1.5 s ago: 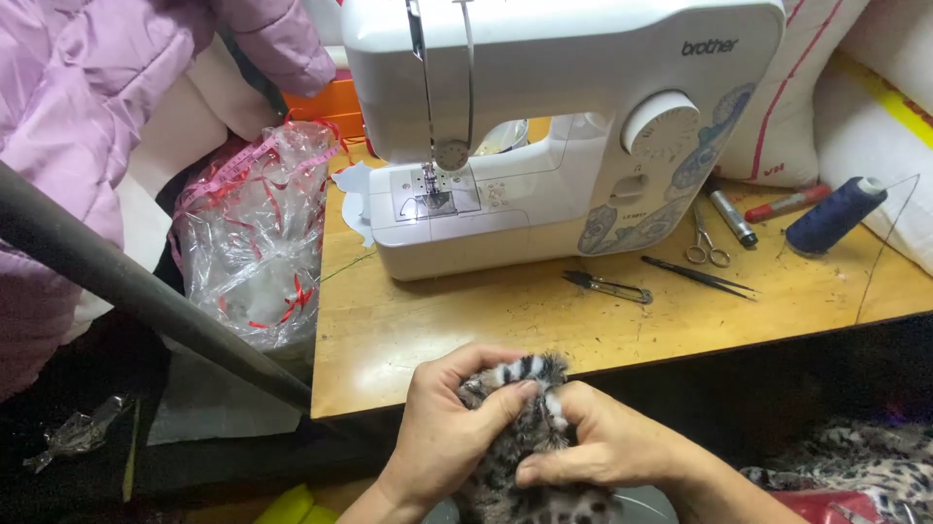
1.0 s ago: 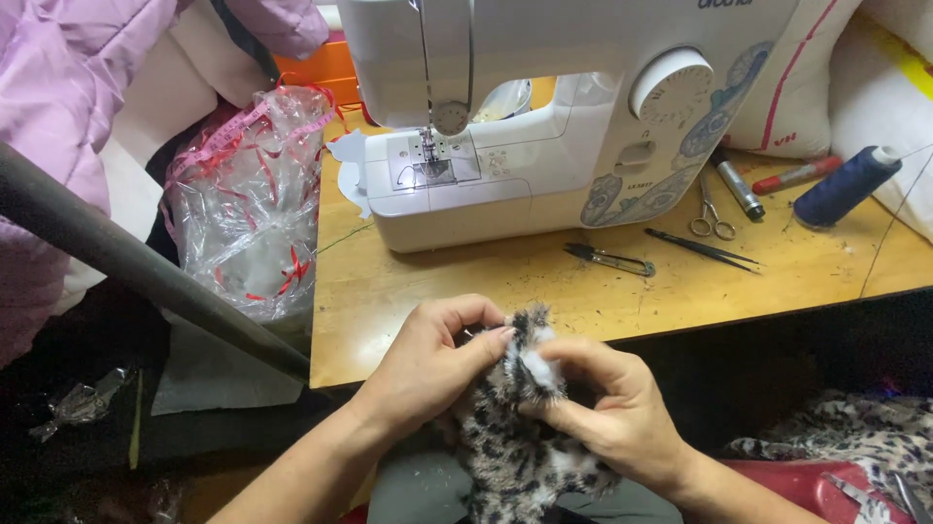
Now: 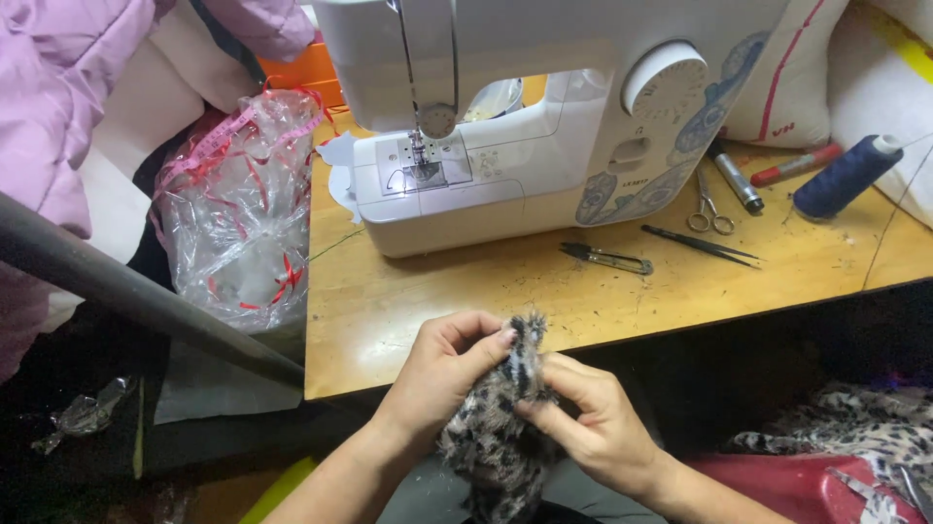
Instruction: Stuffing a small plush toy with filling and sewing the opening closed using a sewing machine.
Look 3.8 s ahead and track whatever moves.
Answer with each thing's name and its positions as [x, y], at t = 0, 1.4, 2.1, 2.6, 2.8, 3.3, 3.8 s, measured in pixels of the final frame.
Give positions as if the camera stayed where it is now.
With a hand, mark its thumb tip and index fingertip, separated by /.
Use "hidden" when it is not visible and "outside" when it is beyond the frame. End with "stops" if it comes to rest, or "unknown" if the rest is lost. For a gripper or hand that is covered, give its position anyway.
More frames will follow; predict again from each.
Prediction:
leopard-print plush toy: [499, 425] [509, 407] [511, 381] [505, 336] [494, 326] [517, 273] [515, 251]
left hand: [516, 335]/[525, 345] [510, 346]/[515, 323] [487, 295]/[519, 310] [512, 293]/[510, 273] [497, 260]/[518, 289] [506, 332]/[498, 257] [491, 318]/[446, 215]
right hand: [516, 403]/[503, 389] [538, 370]/[529, 328] [547, 344]/[525, 318] [569, 301]/[574, 285] [544, 318]/[538, 305] [588, 275]/[584, 256] [602, 274]/[589, 260]

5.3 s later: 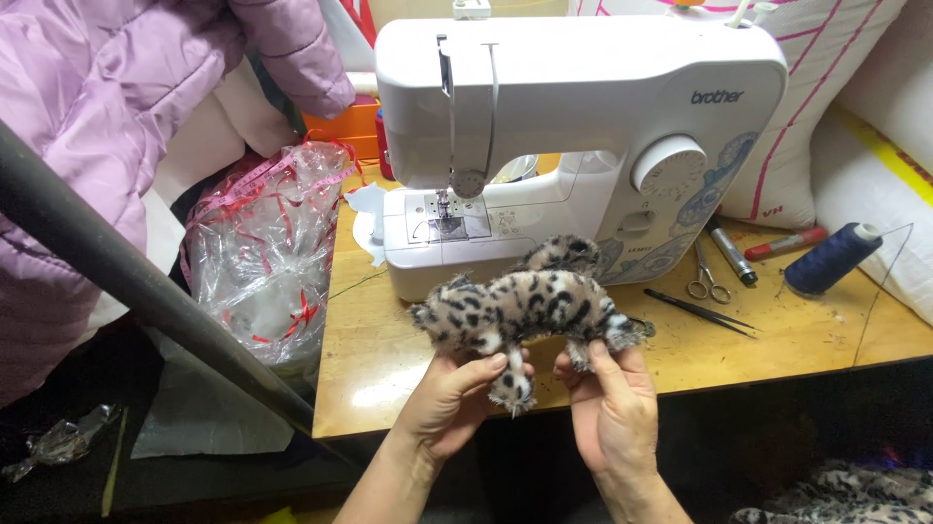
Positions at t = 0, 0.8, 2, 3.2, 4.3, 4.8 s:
leopard-print plush toy: [522, 304] [492, 313] [507, 328] [552, 343] [559, 376] [558, 376]
left hand: [508, 362]/[513, 330] [462, 332]/[475, 325] [503, 360]/[511, 349] [545, 316]/[521, 332] [528, 369]/[525, 360] [531, 374]/[529, 371]
right hand: [596, 348]/[596, 323] [563, 348]/[573, 335] [574, 399]/[558, 341] [563, 333]/[554, 323] [609, 380]/[608, 369] [594, 384]/[590, 367]

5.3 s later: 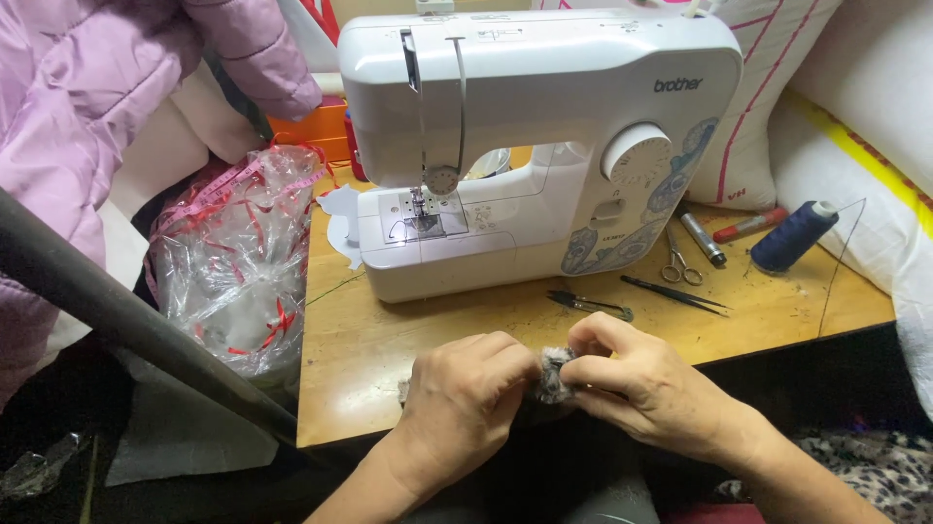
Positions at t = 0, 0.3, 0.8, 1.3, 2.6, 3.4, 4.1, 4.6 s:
leopard-print plush toy: [548, 378] [547, 370] [538, 373] [520, 360] [485, 329] [427, 345] [387, 349] [347, 255]
left hand: [518, 373]/[530, 381] [517, 363]/[518, 369] [514, 374]/[506, 381] [513, 355]/[494, 361] [507, 326]/[500, 312] [387, 366]/[390, 364] [369, 340]/[269, 291] [320, 220]/[254, 184]
right hand: [570, 392]/[567, 382] [571, 380]/[572, 383] [554, 377]/[567, 396] [557, 368]/[538, 374] [522, 358]/[513, 353] [502, 353]/[505, 339] [482, 359]/[479, 338] [426, 288]/[422, 266]

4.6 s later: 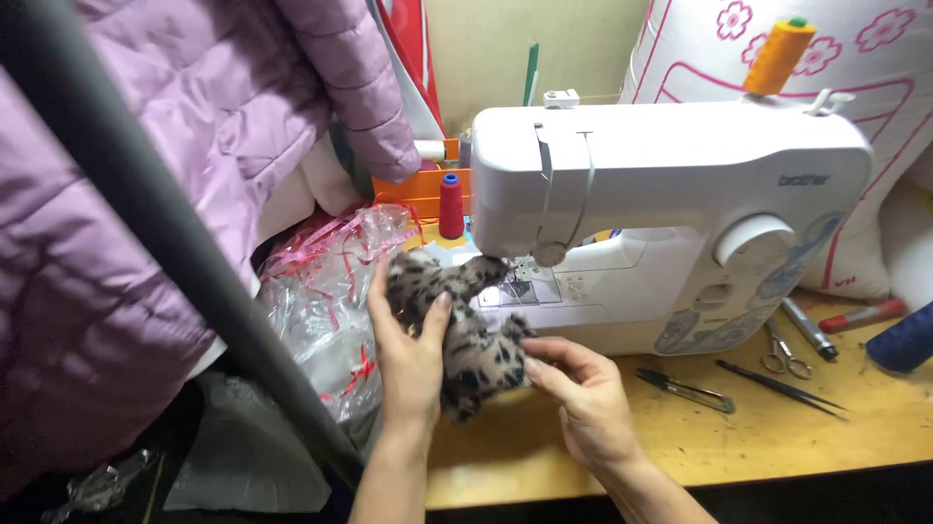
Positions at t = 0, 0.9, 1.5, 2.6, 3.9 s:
leopard-print plush toy: [459, 329] [462, 362] [481, 373] [476, 370] [531, 398]
left hand: [445, 297]/[385, 259] [493, 382]/[502, 383] [517, 410]/[516, 399] [522, 406]/[538, 399] [507, 393]/[508, 392]
right hand: [529, 367]/[524, 344] [533, 409]/[526, 385] [555, 424]/[545, 410] [562, 412]/[554, 404] [560, 393]/[552, 390]

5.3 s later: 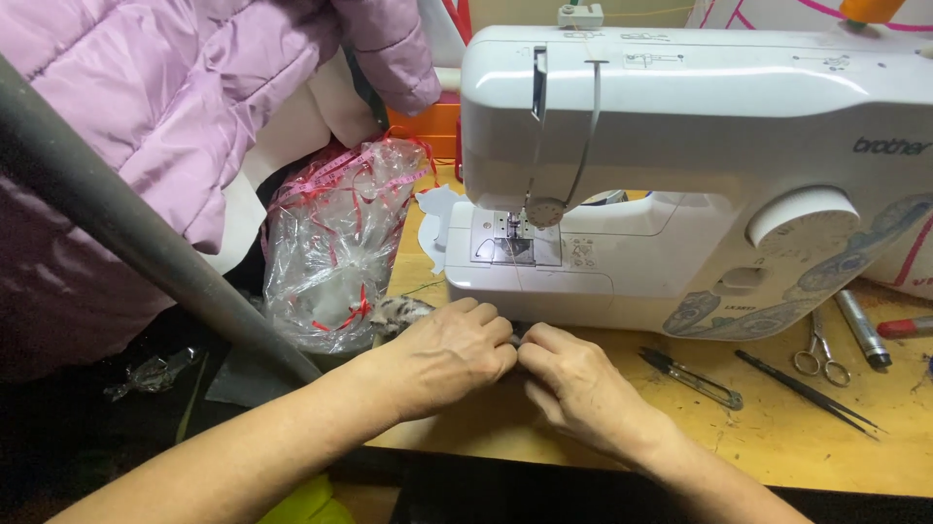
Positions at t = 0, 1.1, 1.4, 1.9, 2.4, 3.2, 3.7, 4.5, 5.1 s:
leopard-print plush toy: [408, 314] [613, 362] [561, 367] [470, 379] [452, 383] [438, 304] [426, 283] [436, 219] [448, 186]
left hand: [489, 346]/[484, 363] [591, 353]/[587, 358] [553, 345]/[562, 330] [489, 337]/[480, 335] [503, 342]/[485, 335] [454, 337]/[421, 283] [435, 311]/[373, 261] [446, 308]/[459, 259] [483, 247]/[503, 233]
right hand: [535, 375]/[533, 375] [623, 364]/[635, 358] [583, 351]/[614, 361] [514, 351]/[529, 351] [512, 352]/[515, 357] [490, 359]/[486, 331] [484, 327]/[491, 326] [473, 270]/[490, 281] [521, 261]/[533, 250]

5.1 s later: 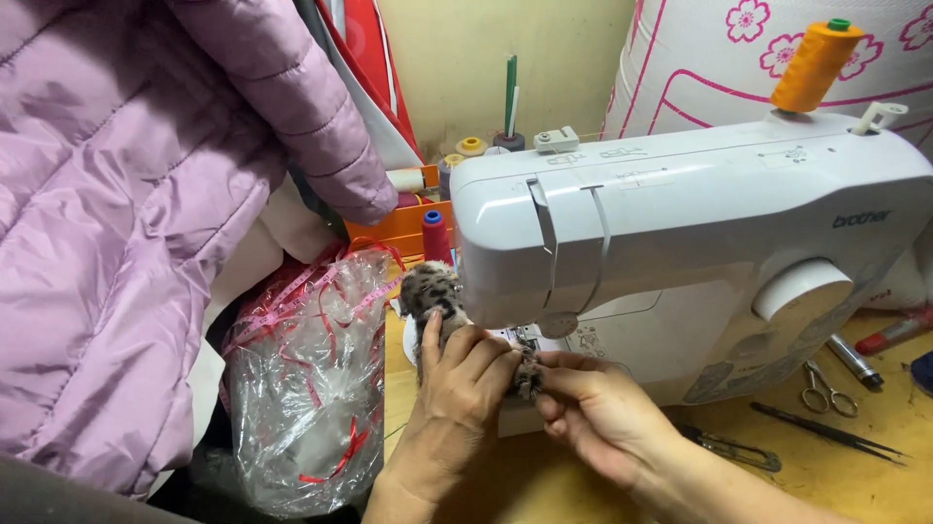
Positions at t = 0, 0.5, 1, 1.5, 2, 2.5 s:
leopard-print plush toy: [445, 311] [443, 302] stops
left hand: [500, 374]/[520, 357] [504, 401]/[517, 362] [508, 372]/[517, 342] [503, 372]/[516, 338] [515, 374]/[521, 340] [505, 364]/[509, 345]
right hand: [537, 373]/[544, 357] [560, 374]/[521, 346] [571, 345]/[577, 352] [606, 368]/[617, 374] [646, 364]/[659, 367] [583, 374]/[609, 376]

